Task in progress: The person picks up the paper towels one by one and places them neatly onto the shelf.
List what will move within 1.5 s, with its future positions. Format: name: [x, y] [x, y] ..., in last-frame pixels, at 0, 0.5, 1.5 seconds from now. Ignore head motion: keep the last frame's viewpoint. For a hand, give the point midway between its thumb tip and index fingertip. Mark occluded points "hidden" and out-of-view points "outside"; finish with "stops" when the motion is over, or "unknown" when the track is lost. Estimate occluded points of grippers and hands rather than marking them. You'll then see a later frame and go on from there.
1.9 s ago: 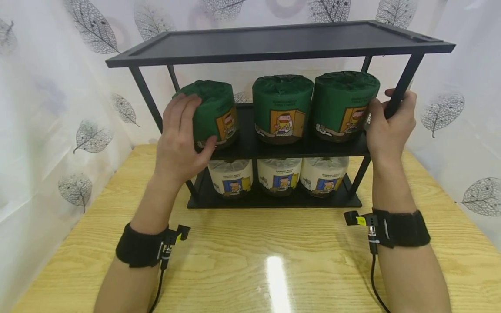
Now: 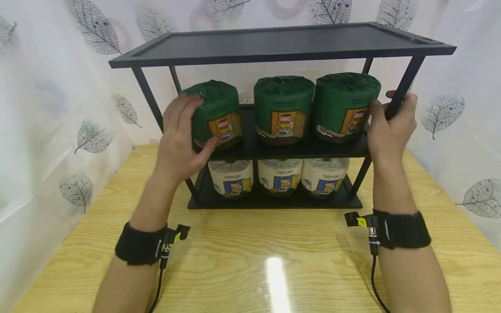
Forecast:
left hand: [207, 118] [218, 120] [220, 121]

